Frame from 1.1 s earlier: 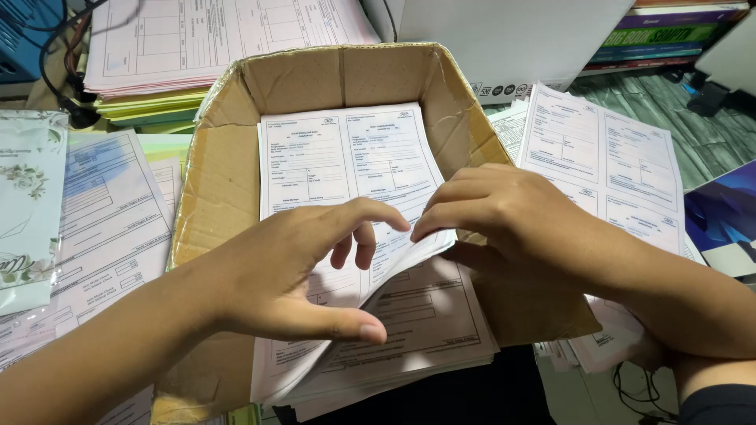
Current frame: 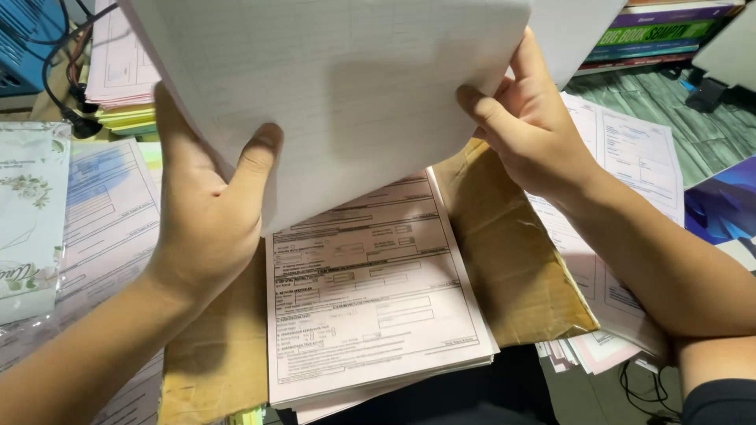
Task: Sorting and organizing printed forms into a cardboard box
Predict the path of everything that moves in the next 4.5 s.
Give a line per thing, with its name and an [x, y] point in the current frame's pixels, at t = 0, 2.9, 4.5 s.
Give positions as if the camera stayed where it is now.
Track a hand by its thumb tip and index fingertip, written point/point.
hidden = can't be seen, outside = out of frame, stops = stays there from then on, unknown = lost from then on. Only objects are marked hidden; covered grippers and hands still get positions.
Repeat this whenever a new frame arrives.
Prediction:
stack of pink and white printed forms: [343, 89] [351, 77] [408, 213]
left hand: [272, 127]/[212, 62] outside [289, 122]/[295, 105]

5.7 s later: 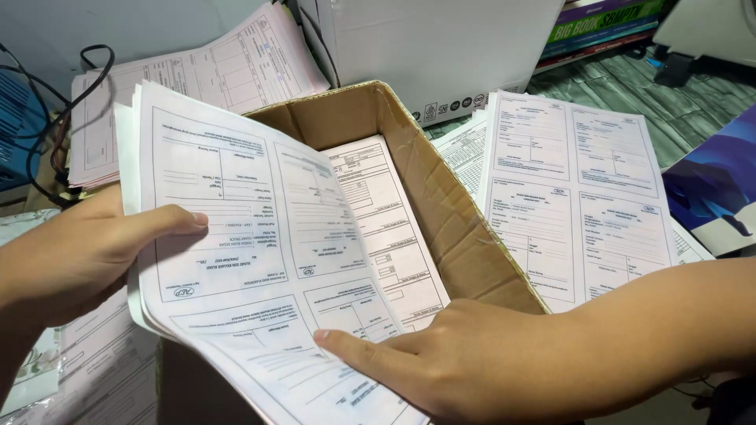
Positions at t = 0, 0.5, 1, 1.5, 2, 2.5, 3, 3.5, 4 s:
stack of pink and white printed forms: [274, 277] [249, 259] [298, 207] [301, 218] [270, 127] [328, 165] [349, 177] [367, 216] [410, 116]
left hand: [203, 200]/[238, 205] [151, 228]/[138, 250] [181, 194]/[185, 156] [196, 208]/[197, 159] [180, 170]/[161, 136] [211, 186]/[227, 171] [220, 195]/[225, 176] [233, 208]/[241, 189] [213, 169]/[178, 148]
right hand: [413, 381]/[336, 310] [359, 259]/[352, 137] [386, 149]/[355, 127] [387, 145]/[361, 102] [379, 106]/[362, 59] [404, 53]/[401, 16] outside/[577, 13] [453, 166]/[417, 127] [566, 71]/outside

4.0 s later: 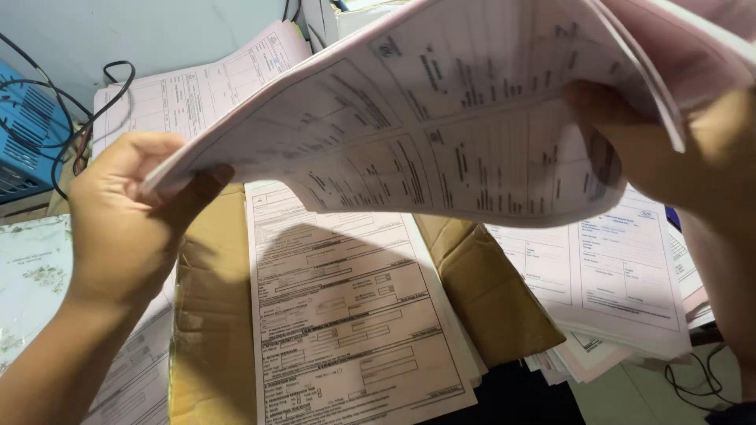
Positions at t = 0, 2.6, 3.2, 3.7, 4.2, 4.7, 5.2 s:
stack of pink and white printed forms: [419, 130] [597, 163] [596, 155] [598, 159] [597, 161] [603, 161] [606, 95]
left hand: [227, 177]/[195, 156] [462, 92]/[461, 94] [477, 91]/[483, 73] [463, 114]/[454, 111] [458, 111]/[455, 104] [458, 119]/[461, 105] [405, 37]/[415, 39]
right hand: [578, 88]/[561, 4] outside [745, 263]/[752, 251] [748, 235]/[749, 227] outside outside [754, 202]/outside

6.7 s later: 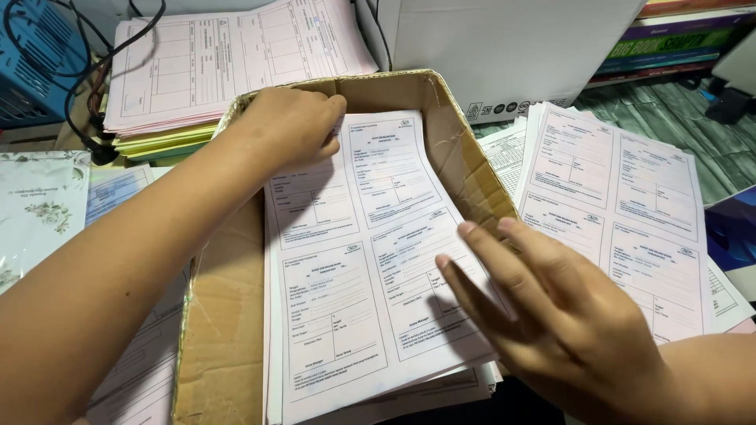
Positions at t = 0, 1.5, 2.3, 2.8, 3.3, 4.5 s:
stack of pink and white printed forms: [364, 242] [356, 218] [360, 232] [352, 231] [353, 236] [359, 223]
left hand: [325, 131]/[318, 129] [360, 296]/[363, 286] [379, 300]/[381, 293] [387, 317]/[348, 313] [384, 303]/[346, 296] [378, 301]/[379, 298]
right hand: [477, 287]/[442, 257] [441, 285]/[452, 265] [422, 338]/[411, 335] [418, 288]/[448, 294] [450, 422]/[436, 354] [428, 351]/[434, 349]

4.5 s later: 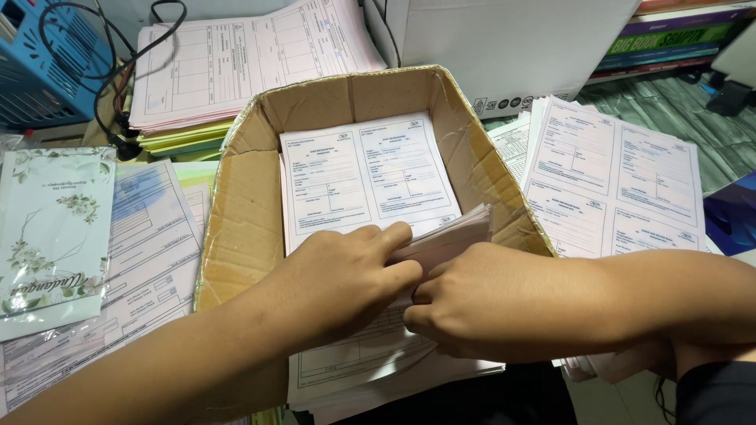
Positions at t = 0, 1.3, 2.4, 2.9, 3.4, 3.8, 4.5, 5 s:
left hand: [391, 281]/[392, 277] [392, 278]/[387, 272] [386, 267]/[376, 262] [387, 272]/[400, 263] [398, 287]/[394, 271] [398, 274]/[389, 277] [404, 277]/[384, 264] [376, 283]/[406, 258]
right hand: [440, 327]/[446, 325] [422, 260]/[423, 256] [435, 293]/[429, 256] [449, 338]/[436, 320] [450, 300]/[441, 289] [425, 278]/[426, 266] [445, 397]/[434, 319] [422, 349]/[439, 333]

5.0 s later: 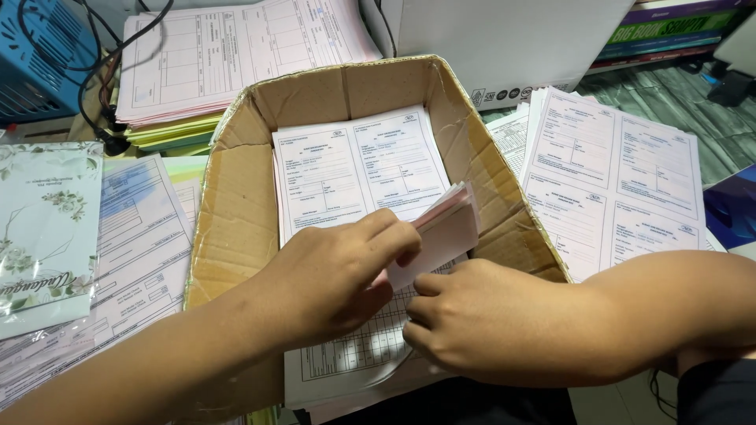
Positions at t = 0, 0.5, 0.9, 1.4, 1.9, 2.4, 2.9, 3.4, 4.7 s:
stack of pink and white printed forms: [369, 207] [366, 210] [361, 214] [364, 214] [363, 210] [362, 216] [358, 220] [359, 215] [368, 218]
left hand: [374, 282]/[404, 257] [391, 280]/[384, 290] [388, 285]/[383, 279] [402, 308]/[369, 275] [379, 273]/[409, 247] [387, 273]/[398, 286] [393, 275]/[398, 283] [389, 253]/[377, 267] [386, 271]/[391, 277]
right hand: [421, 348]/[438, 332] [417, 299]/[423, 298] [405, 267]/[406, 255] [423, 248]/[442, 248] [421, 218]/[437, 221] [458, 368]/[428, 323] [417, 264]/[435, 256] [401, 252]/[403, 223] [440, 339]/[455, 332]

